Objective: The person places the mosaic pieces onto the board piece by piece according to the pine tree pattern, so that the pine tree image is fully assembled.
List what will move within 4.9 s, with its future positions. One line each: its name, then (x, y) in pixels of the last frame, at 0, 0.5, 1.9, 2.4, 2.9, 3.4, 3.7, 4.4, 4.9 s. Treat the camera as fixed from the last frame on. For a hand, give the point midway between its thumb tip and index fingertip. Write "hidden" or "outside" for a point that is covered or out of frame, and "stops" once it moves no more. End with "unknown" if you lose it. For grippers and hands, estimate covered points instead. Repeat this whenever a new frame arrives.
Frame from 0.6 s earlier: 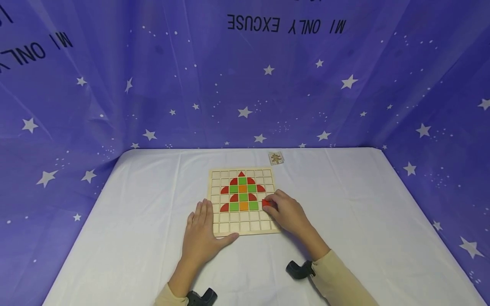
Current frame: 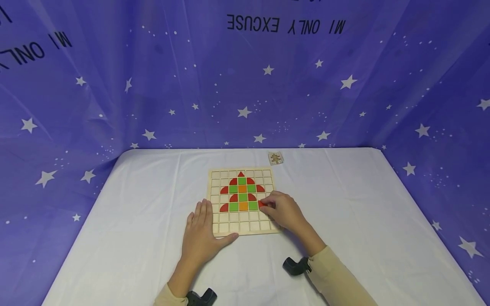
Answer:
green square mosaic piece: hidden hidden (289, 212) (257, 211) (243, 215) stops
right hand: (259, 207) (261, 212) (285, 214) (254, 213) (239, 216) (239, 218) (239, 219) (278, 198) (284, 203)

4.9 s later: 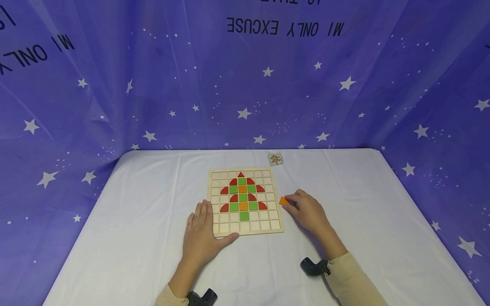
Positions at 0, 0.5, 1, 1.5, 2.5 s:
orange square mosaic piece: (283, 201) (261, 209) (246, 221) (245, 223) (244, 226)
right hand: (283, 204) (259, 212) (244, 224) (244, 226) (243, 230)

